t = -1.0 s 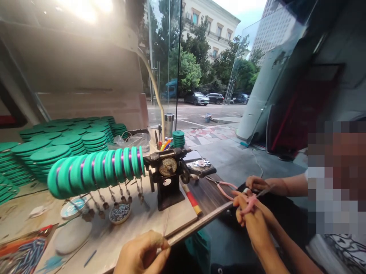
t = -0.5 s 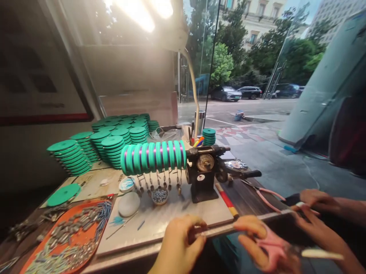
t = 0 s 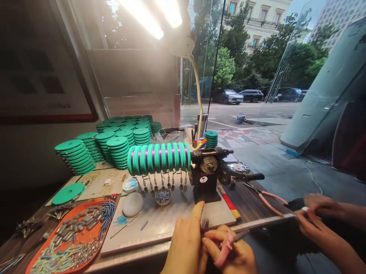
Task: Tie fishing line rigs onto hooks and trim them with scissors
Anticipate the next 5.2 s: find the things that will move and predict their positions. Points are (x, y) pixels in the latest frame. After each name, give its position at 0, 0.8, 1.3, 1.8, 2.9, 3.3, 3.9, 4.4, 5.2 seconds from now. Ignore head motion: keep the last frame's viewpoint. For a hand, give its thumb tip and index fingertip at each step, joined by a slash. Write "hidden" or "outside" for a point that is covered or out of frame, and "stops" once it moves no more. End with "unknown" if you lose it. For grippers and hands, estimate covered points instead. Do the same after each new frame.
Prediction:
pink-handled scissors: (230, 242) (244, 244) (247, 250) outside outside outside outside outside hidden
thin fishing line: (204, 227) (207, 234) (216, 234) (213, 228) (212, 230) (209, 234) (208, 236) (209, 236) (216, 239)
left hand: (198, 245)/(201, 204) (205, 240)/(209, 211) (210, 236)/(213, 240) (209, 228)/(212, 239) (228, 248)/(215, 241) (214, 245)/(213, 235) (207, 231)/(208, 243) (210, 236)/(208, 243) (215, 238)/(215, 247)
right hand: (204, 238)/(204, 239) (213, 237)/(209, 238) (219, 234)/(214, 238) (250, 247)/(241, 238) (302, 218)/(299, 231) (300, 219)/(303, 232) (309, 216)/(294, 216) (308, 214)/(309, 229) unknown

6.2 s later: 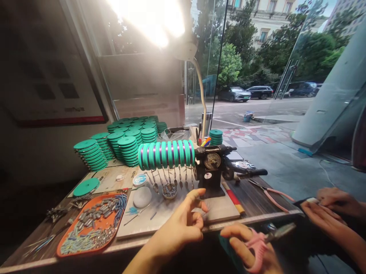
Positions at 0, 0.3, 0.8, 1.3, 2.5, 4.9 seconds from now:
pink-handled scissors: (263, 241) (253, 236) (237, 232) (252, 244) (234, 268) (232, 256)
thin fishing line: (205, 218) (204, 224) (204, 223) (220, 226) stops
left hand: (200, 242)/(206, 193) (197, 244)/(205, 193) (201, 246)/(208, 192) (217, 231)/(220, 229) (217, 217)/(218, 227) (221, 224)/(220, 232)
right hand: (230, 237)/(222, 240) (214, 229)/(212, 227) (205, 223)/(202, 232) (221, 227)/(219, 235) (303, 209)/(276, 213) (228, 266)/(228, 267)

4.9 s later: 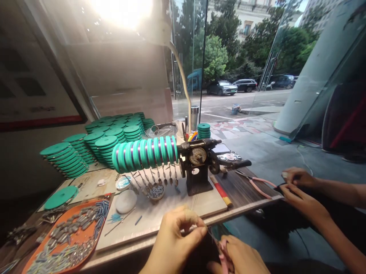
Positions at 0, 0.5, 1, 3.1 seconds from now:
pink-handled scissors: (221, 251) (222, 248) (246, 227) (196, 254)
thin fishing line: (206, 228) (205, 229) (191, 216) outside
left hand: (207, 225)/(206, 233) (205, 230)/(205, 238) (179, 233)/(192, 190) outside
right hand: (217, 262)/(218, 263) (221, 248)/(224, 262) (213, 226)/(221, 245) (170, 266)/outside

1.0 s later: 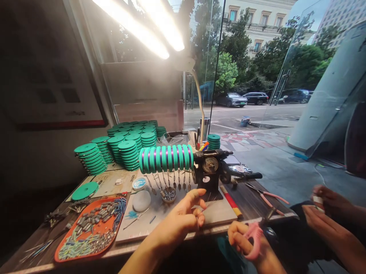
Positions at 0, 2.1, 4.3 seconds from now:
pink-handled scissors: (257, 234) (207, 256) hidden
thin fishing line: (205, 216) (163, 272) hidden
small blue-gray tube: (153, 219) (153, 219) outside
left hand: (195, 229)/(206, 194) outside outside
right hand: (225, 230)/(232, 250) (183, 263)/outside unknown

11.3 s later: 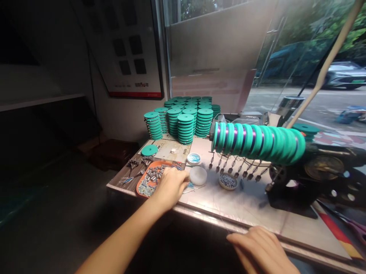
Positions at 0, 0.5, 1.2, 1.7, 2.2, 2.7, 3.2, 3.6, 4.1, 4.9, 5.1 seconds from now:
thin fishing line: hidden hidden (225, 226) (227, 231) (226, 241) (224, 243) stops
left hand: (186, 182)/(188, 184) (187, 185)/(193, 186) (204, 204)/(207, 206) (229, 236)/(227, 240) (226, 242)/(225, 239) (223, 244)/(223, 244) (220, 245)/(222, 248) (218, 243)/(222, 248) stops

